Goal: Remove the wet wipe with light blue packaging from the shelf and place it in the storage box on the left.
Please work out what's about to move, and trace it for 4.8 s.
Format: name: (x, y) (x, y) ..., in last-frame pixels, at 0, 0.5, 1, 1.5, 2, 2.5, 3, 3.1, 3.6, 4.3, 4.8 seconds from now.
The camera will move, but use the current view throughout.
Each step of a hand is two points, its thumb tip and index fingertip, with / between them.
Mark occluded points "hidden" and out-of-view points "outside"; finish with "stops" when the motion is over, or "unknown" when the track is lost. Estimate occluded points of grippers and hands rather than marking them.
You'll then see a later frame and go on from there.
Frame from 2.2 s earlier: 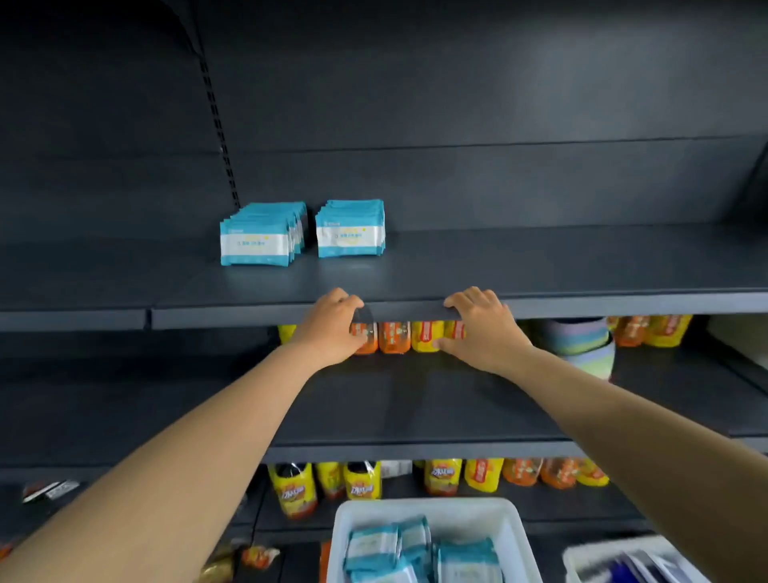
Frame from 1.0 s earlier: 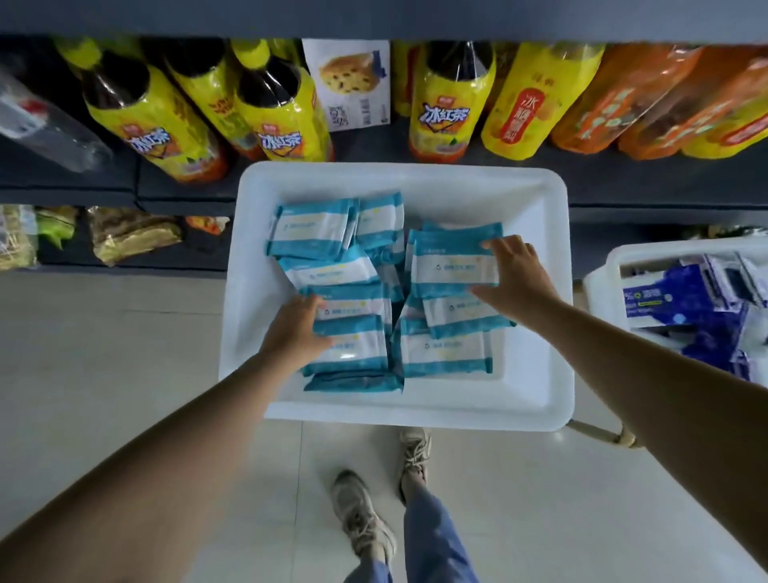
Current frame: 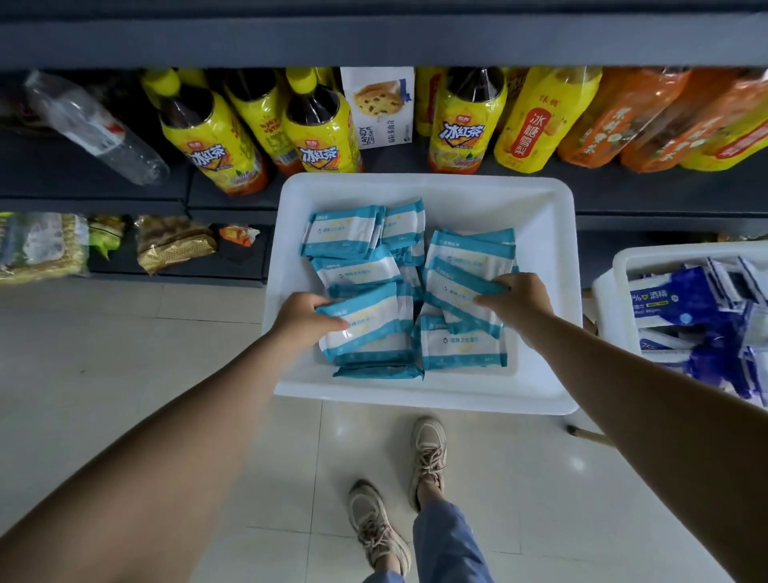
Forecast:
light blue wet wipe pack: (367, 320) (285, 237) hidden hidden hidden hidden hidden hidden hidden hidden hidden
light blue wet wipe pack: (466, 297) (497, 241) hidden hidden hidden hidden hidden hidden hidden hidden hidden
left hand: (348, 325)/(343, 312) (252, 247)/(240, 213) unknown
right hand: (475, 298)/(480, 294) (518, 204)/(531, 208) unknown

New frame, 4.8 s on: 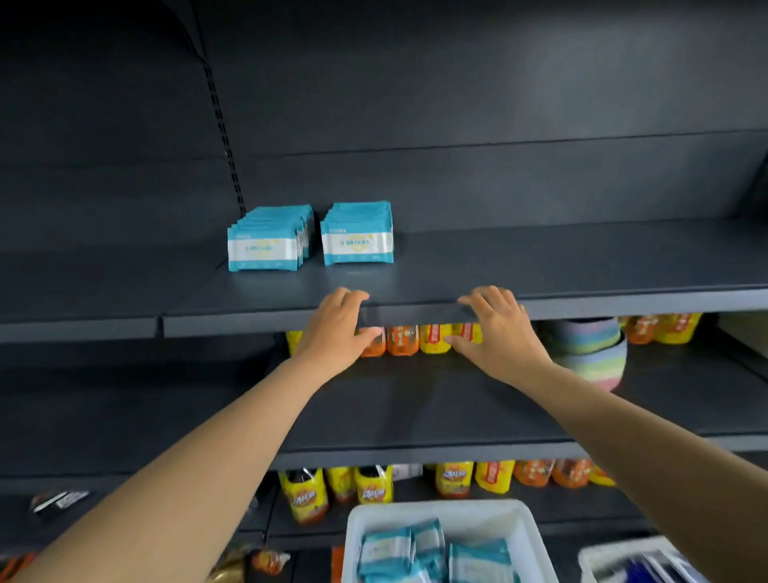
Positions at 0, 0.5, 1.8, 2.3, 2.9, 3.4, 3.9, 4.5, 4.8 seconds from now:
light blue wet wipe pack: hidden outside outside outside (468, 434) (495, 227) (465, 211) (452, 203) (452, 203)
light blue wet wipe pack: (480, 565) (480, 565) (483, 580) (489, 576) (534, 374) (540, 222) (518, 225) (501, 228) (501, 227)
left hand: (380, 325)/(367, 293) (403, 526)/(391, 494) outside outside (428, 403)/(418, 391) (462, 235)/(453, 226) (435, 226)/(438, 220) (428, 215)/(428, 211) (428, 214)/(419, 214)
right hand: (445, 336)/(458, 298) (477, 508)/(482, 467) (495, 578)/(499, 577) (498, 559)/(516, 570) (552, 353)/(561, 356) (563, 208)/(564, 209) (535, 216)/(535, 216) (513, 220)/(521, 215) (513, 218)/(520, 213)

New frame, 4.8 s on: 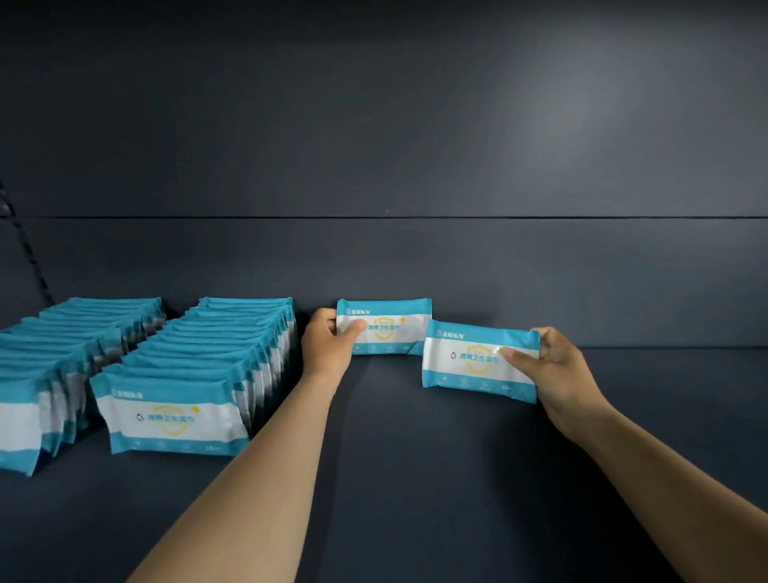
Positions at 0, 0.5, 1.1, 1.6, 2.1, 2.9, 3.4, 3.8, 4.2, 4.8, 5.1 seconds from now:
light blue wet wipe pack: (384, 327) (360, 324) hidden hidden hidden hidden hidden hidden hidden hidden hidden
light blue wet wipe pack: (480, 361) (424, 337) (386, 330) (385, 319) stops
left hand: (360, 321)/(347, 319) (366, 329)/(337, 310) (363, 338)/(344, 311) (375, 365)/(353, 327) outside outside outside outside outside outside outside
right hand: (501, 348)/(514, 339) (445, 325)/(455, 317) (399, 325)/(423, 312) (438, 365)/(465, 321) outside outside outside outside outside outside outside

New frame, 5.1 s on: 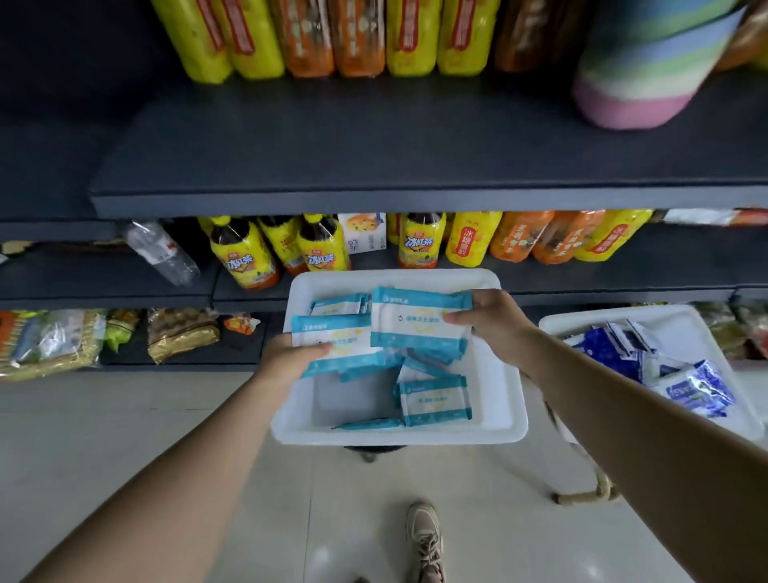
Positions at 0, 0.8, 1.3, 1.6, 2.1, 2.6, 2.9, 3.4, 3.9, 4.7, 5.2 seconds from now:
light blue wet wipe pack: (336, 343) hidden outside outside outside outside hidden hidden hidden hidden hidden
light blue wet wipe pack: (420, 320) hidden outside outside outside outside outside outside outside outside hidden

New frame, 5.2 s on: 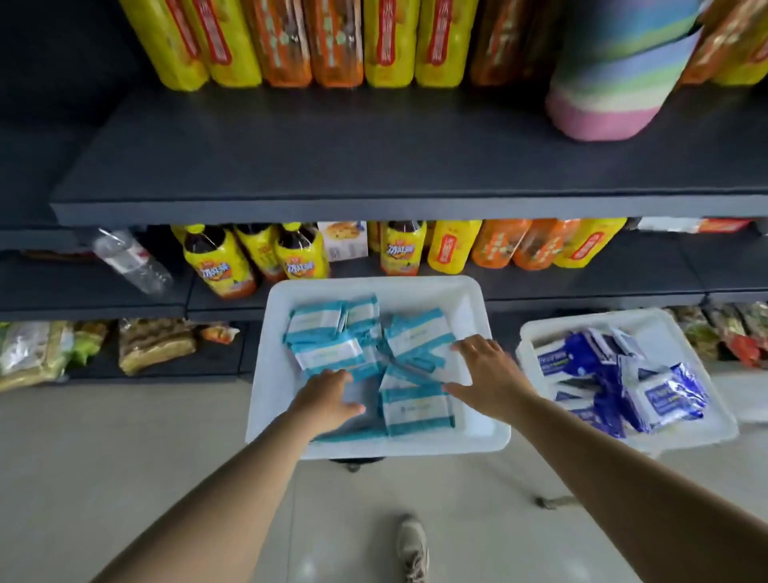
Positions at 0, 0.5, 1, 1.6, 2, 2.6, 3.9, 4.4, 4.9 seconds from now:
light blue wet wipe pack: (353, 435) (353, 435) (357, 437) (381, 432) (396, 434) (402, 434) (378, 407) (332, 212) outside
light blue wet wipe pack: (418, 409) (418, 409) (417, 411) (424, 407) (423, 394) (433, 387) (430, 363) (456, 147) hidden
left hand: (363, 408)/(348, 381) (359, 425)/(346, 431) (368, 424)/(360, 437) (377, 450)/(377, 431) (386, 453)/(392, 430) (377, 445)/(393, 434) (369, 405)/(369, 396) (317, 205)/(315, 197) outside
right hand: (439, 382)/(449, 342) (420, 409)/(422, 379) (421, 413)/(424, 399) (429, 408)/(431, 398) (432, 394)/(435, 386) (439, 387)/(443, 376) (450, 373)/(444, 352) (489, 157)/(496, 133) unknown

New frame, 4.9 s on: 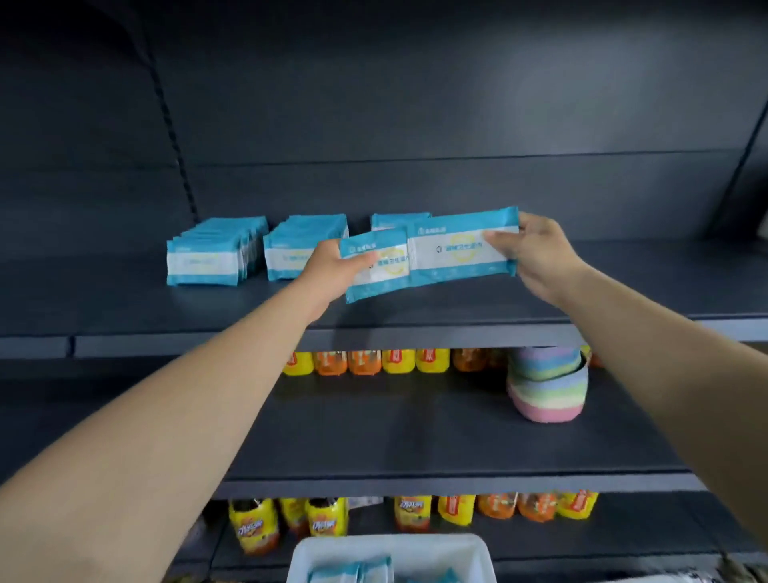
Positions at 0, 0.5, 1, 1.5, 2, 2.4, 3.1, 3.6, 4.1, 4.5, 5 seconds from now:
light blue wet wipe pack: (377, 264) (410, 242) (407, 240) (404, 234) (399, 234) hidden hidden hidden hidden hidden hidden
light blue wet wipe pack: (463, 246) (475, 248) (471, 249) (469, 245) (449, 238) (401, 238) (402, 237) (402, 237) (402, 237) hidden hidden
left hand: (374, 255)/(369, 252) (401, 236)/(397, 236) (400, 236)/(398, 235) (395, 233)/(389, 228) (387, 225)/(362, 213) (395, 245)/(368, 217) (395, 247)/(375, 223) (382, 309)/(370, 264) (350, 557)/(347, 508) outside/(328, 566) outside/(331, 568)
right hand: (482, 239)/(479, 233) (489, 242)/(487, 237) (486, 250)/(482, 238) (483, 246)/(480, 235) (466, 240)/(467, 222) (418, 235)/(426, 223) (433, 237)/(450, 219) (439, 309)/(454, 267) (428, 541)/(436, 490) outside/(446, 561) outside/(440, 569)

